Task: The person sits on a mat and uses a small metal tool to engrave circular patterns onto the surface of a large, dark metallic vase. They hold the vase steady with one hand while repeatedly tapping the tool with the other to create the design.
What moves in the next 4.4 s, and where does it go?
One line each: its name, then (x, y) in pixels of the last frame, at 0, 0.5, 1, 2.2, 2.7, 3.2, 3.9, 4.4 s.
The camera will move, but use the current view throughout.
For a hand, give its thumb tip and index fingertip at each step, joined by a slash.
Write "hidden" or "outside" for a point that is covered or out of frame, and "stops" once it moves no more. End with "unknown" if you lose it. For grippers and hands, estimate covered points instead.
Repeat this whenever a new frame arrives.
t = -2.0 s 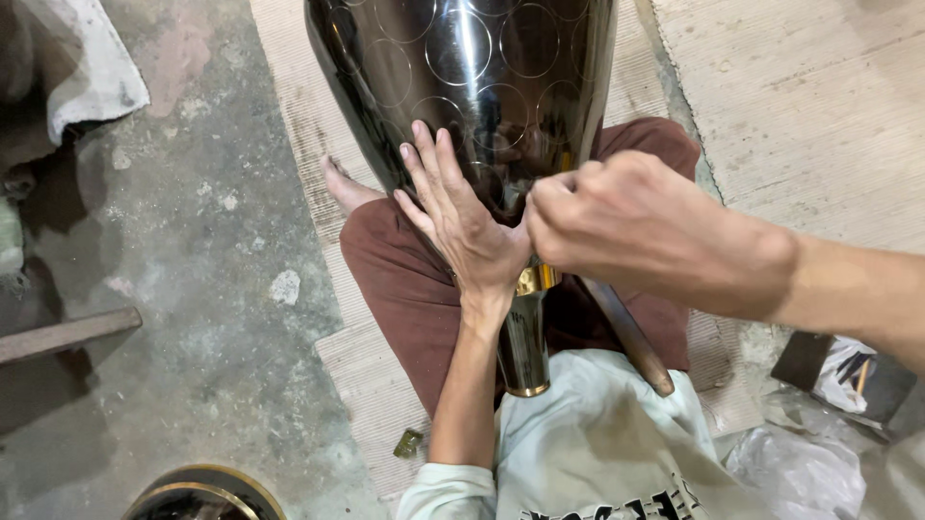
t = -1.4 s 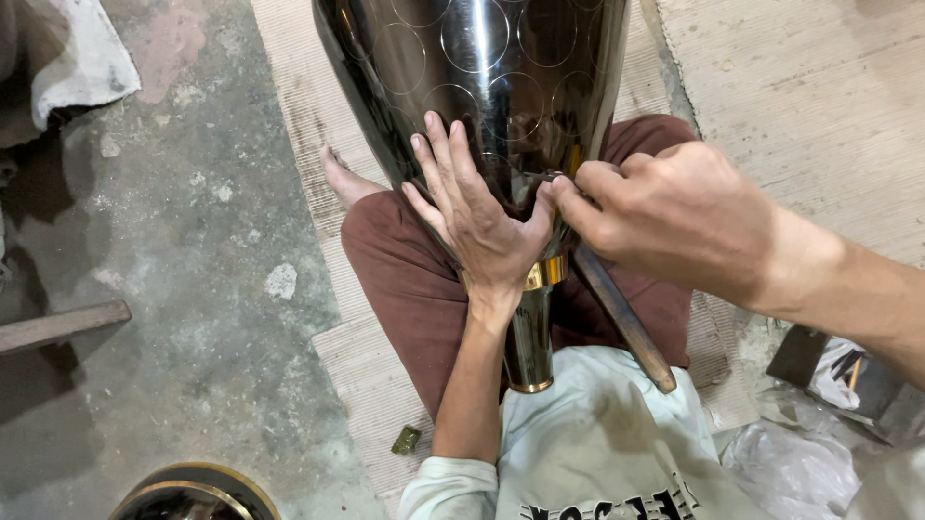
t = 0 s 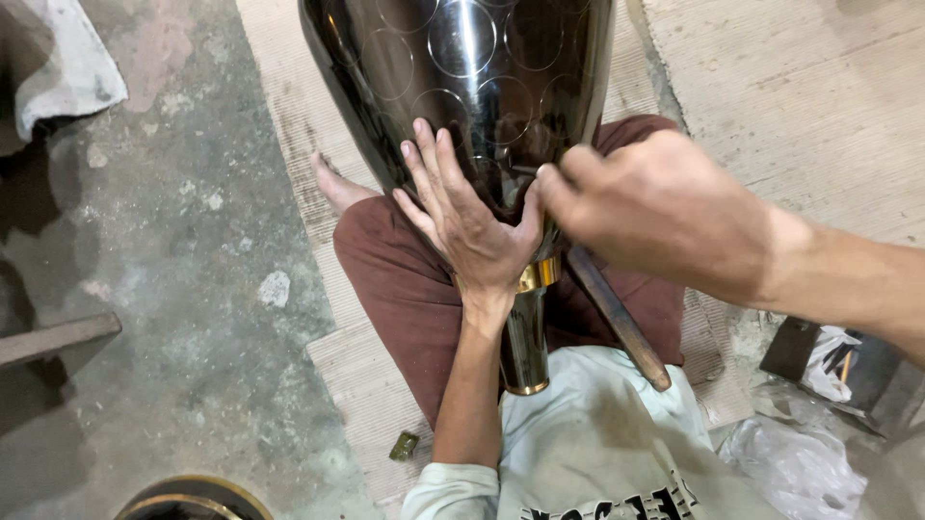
large dark metallic vase with gold band: (470, 104) (473, 95) (469, 97) (459, 110) (456, 112) (453, 113) (496, 80) (513, 67)
small metal divider compass: (549, 173) (594, 176) hidden (598, 183) (556, 172) (559, 192) (613, 178) (651, 184)
left hand: (540, 182)/(439, 134) (541, 181)/(440, 131) (503, 203)/(425, 109) (567, 182)/(554, 172) (495, 91)/outside (482, 112)/(505, 2) (532, 162)/(515, 60) (577, 176)/(525, 91)
right hand: (585, 182)/(567, 158) (585, 199)/(597, 156) (602, 164)/(570, 152) (567, 161)/(586, 175) (561, 167)/(551, 152) (607, 212)/(557, 191) (634, 188)/(620, 171) (645, 207)/(648, 163)

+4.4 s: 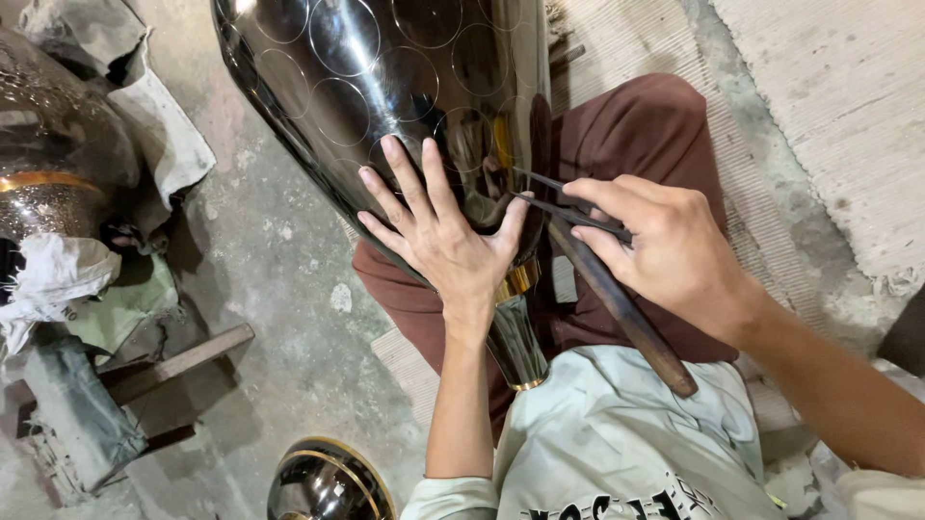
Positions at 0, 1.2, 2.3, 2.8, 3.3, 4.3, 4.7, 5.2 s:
large dark metallic vase with gold band: (412, 113) (415, 126) (408, 109) (386, 104) (386, 111) (389, 114) (388, 99) (393, 82)
small metal divider compass: (578, 208) (548, 216) (563, 192) (571, 207) (553, 198) (550, 193) (590, 41) outside
left hand: (525, 194)/(424, 137) (516, 200)/(428, 140) (314, 50)/outside (467, 171)/(395, 93) (519, 202)/(499, 176) (425, 118)/(358, 18) (385, 185)/(297, 141) (348, 200)/(274, 147)
right hand: (578, 233)/(568, 187) (567, 246)/(524, 211) (566, 213)/(544, 165) (561, 189)/(582, 227) (547, 193)/(529, 183) (600, 195)/(545, 183) (556, 51)/(553, 50) outside

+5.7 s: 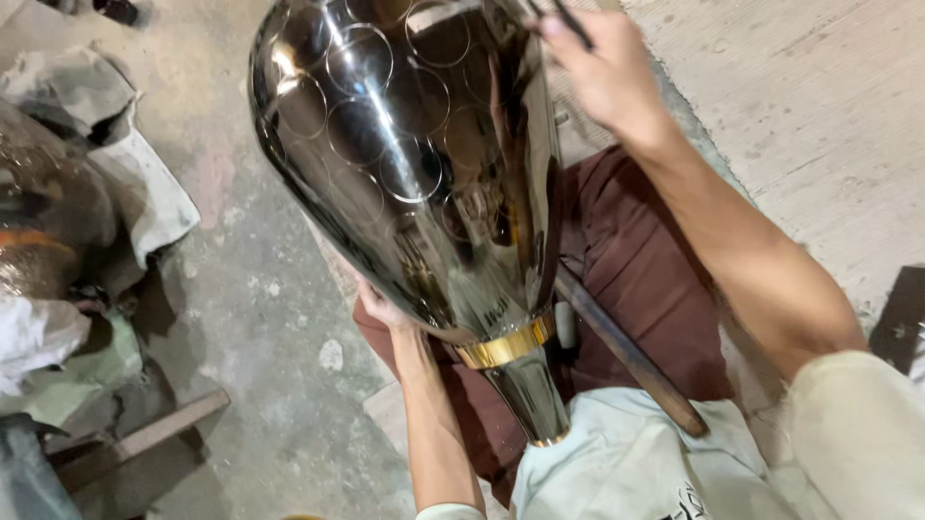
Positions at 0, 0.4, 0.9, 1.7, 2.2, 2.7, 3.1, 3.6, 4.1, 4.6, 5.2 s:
large dark metallic vase with gold band: (422, 152) (413, 185) (402, 202) (402, 209) (405, 220) (403, 227) (407, 226) (407, 229) (406, 226) (402, 217) (398, 224)
small metal divider compass: (564, 20) (596, 238) (539, 287) (509, 279) (472, 290) (477, 288) (485, 291) (480, 293) (492, 289) (506, 284) (516, 268)
left hand: (352, 265)/(358, 234) (460, 291)/(339, 269) (504, 265)/(372, 248) (499, 266)/(369, 257) (490, 267)/(373, 257) (491, 266)/(373, 257) (496, 269)/(378, 256) (492, 268)/(377, 256) (491, 264)/(375, 255) (494, 272)/(376, 255) (460, 313)/(370, 264)
right hand: (546, 27)/(536, 22) (592, 261)/(596, 208) (549, 313)/(530, 269) (542, 292)/(509, 272) (494, 298)/(516, 288) (505, 296)/(522, 291) (502, 309)/(503, 284) (499, 311)/(493, 288) (507, 291)/(513, 281) (521, 303)/(505, 261) (543, 286)/(524, 259)

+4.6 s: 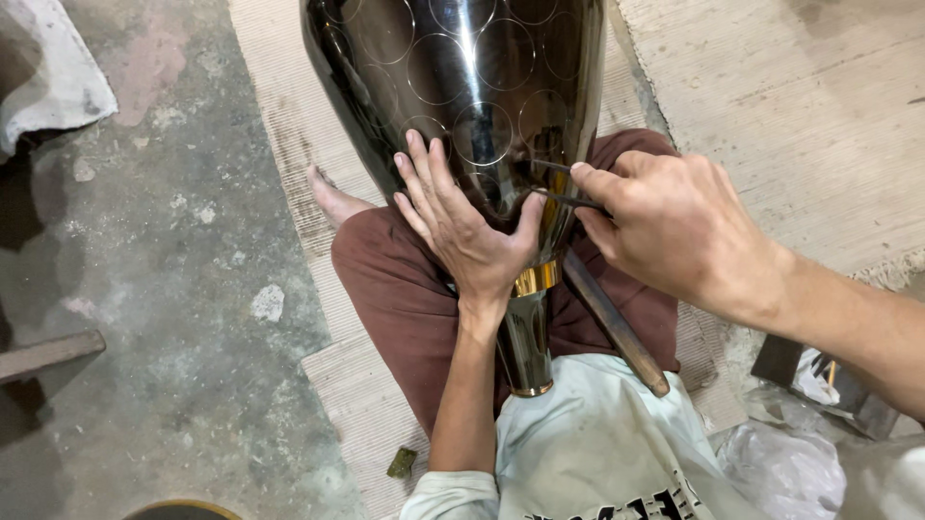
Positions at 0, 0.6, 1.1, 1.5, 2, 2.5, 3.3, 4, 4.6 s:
large dark metallic vase with gold band: (468, 108) (464, 114) (475, 148) (474, 138) (465, 123) (462, 115) (455, 114) (456, 123) (476, 118)
small metal divider compass: (575, 188) (571, 186) (566, 207) (564, 191) (565, 191) (565, 191) (557, 190) (550, 206) (562, 188)
left hand: (538, 193)/(431, 142) (493, 231)/(425, 147) (490, 268)/(410, 211) (480, 243)/(406, 177) (428, 67)/outside (437, 82)/outside (542, 191)/(550, 171) (454, 143)/(439, 11) (453, 166)/(433, 64)
right hand: (588, 208)/(580, 164) (599, 204)/(579, 178) (619, 233)/(583, 222) (607, 208)/(553, 184) (576, 191)/(524, 184) (606, 196)/(587, 163) (541, 190)/(532, 158) (598, 229)/(542, 207) (638, 208)/(570, 184)

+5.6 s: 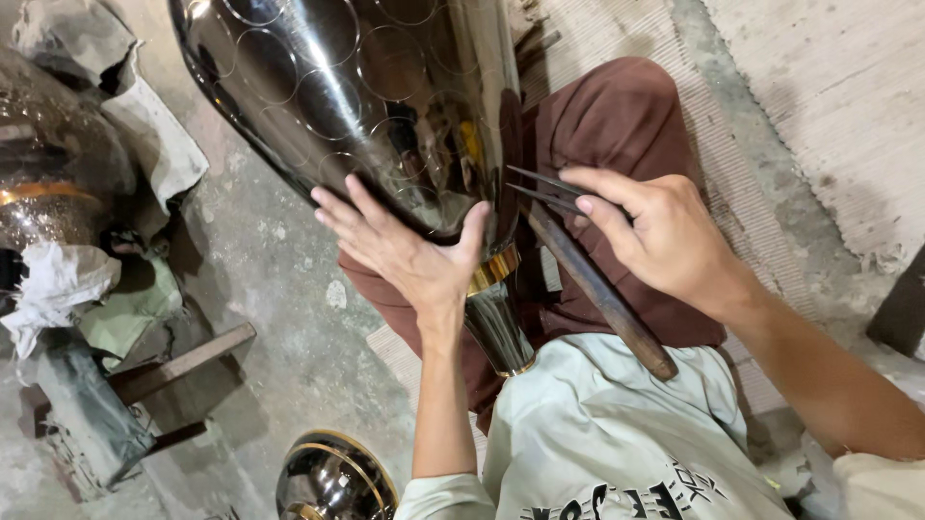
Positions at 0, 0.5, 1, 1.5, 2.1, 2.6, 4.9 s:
large dark metallic vase with gold band: (383, 104) (374, 116) (371, 117) (374, 129) (372, 124) (371, 128) (374, 103)
small metal divider compass: (567, 195) (540, 200) (526, 195) (484, 203) (492, 185) (487, 201) (518, 183)
left hand: (485, 200)/(343, 178) (487, 186)/(348, 170) (487, 184)/(348, 169) (485, 187)/(352, 174) (483, 186)/(351, 173) (482, 190)/(352, 177) outside
right hand: (583, 203)/(571, 169) (543, 223)/(528, 179) (532, 219)/(508, 180) (512, 223)/(475, 196) (542, 203)/(504, 176) (524, 215)/(486, 197) (522, 211)/(501, 162)

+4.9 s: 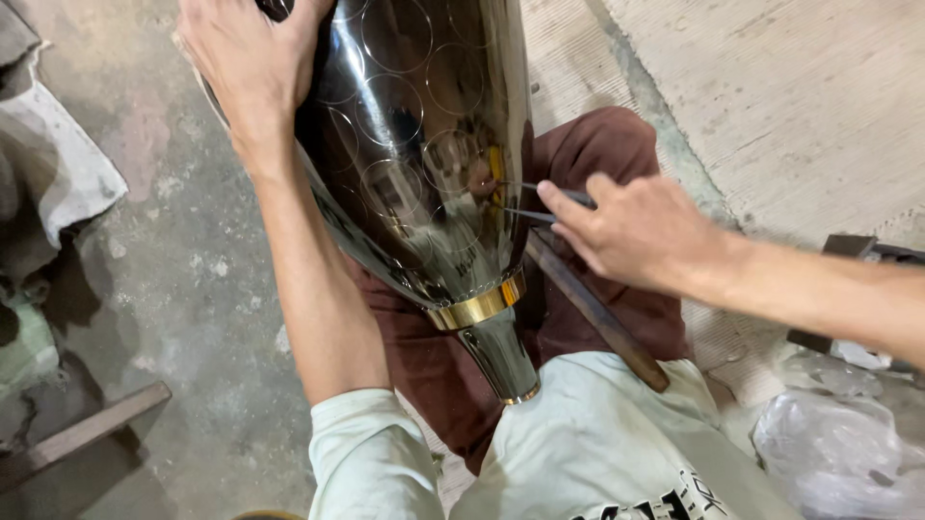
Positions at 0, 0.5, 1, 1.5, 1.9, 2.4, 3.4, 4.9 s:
large dark metallic vase with gold band: (405, 123) (394, 114) (389, 119) (390, 121) (387, 126) (396, 120) (383, 102) (386, 125)
small metal divider compass: (552, 205) (550, 220) (553, 203) (524, 203) (532, 223) (521, 197) hidden (549, 217)
left hand: outside (433, 78)/outside (534, 208)/(521, 210) (414, 48)/outside (410, 52)/outside (406, 51)/outside (268, 148)/(215, 118) (503, 216)/(392, 163)
right hand: (558, 230)/(533, 186) (552, 201)/(576, 235) (558, 204)/(533, 172) (543, 204)/(516, 189) (577, 231)/(515, 226) (570, 179)/(594, 167) (478, 2)/(446, 1) (554, 246)/(548, 203)

